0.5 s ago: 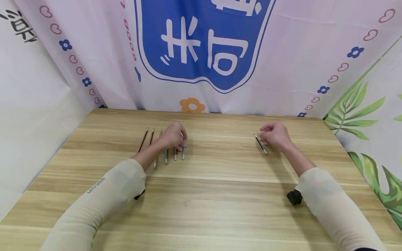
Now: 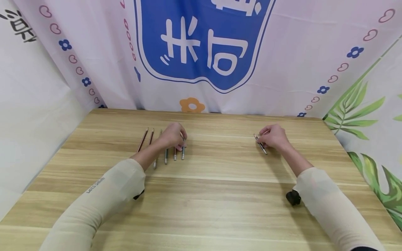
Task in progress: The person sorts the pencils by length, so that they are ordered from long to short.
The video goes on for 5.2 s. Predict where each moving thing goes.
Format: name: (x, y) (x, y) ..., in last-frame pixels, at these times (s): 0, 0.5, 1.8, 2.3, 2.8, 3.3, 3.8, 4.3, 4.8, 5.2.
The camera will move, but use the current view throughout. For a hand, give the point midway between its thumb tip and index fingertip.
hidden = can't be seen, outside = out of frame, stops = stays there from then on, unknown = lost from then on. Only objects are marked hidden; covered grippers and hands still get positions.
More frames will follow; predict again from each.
short dark pencil: (261, 144) (260, 144) (251, 142) (244, 143) (236, 145) (231, 145) (226, 145) (219, 144) (213, 144) (207, 144)
right hand: (252, 138) (251, 139) (243, 135) (236, 136) (228, 139) (223, 139) (218, 139) (211, 139) (205, 139) (200, 140)

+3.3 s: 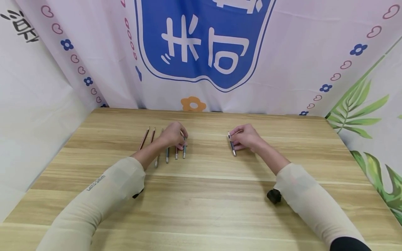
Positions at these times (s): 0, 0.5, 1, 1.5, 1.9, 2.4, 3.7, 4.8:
short dark pencil: (232, 144) (227, 144) (220, 144) (214, 143) (208, 143) (203, 144) (194, 143) (193, 146)
right hand: (224, 138) (219, 138) (212, 138) (206, 138) (201, 139) (195, 139) (187, 138) (186, 141)

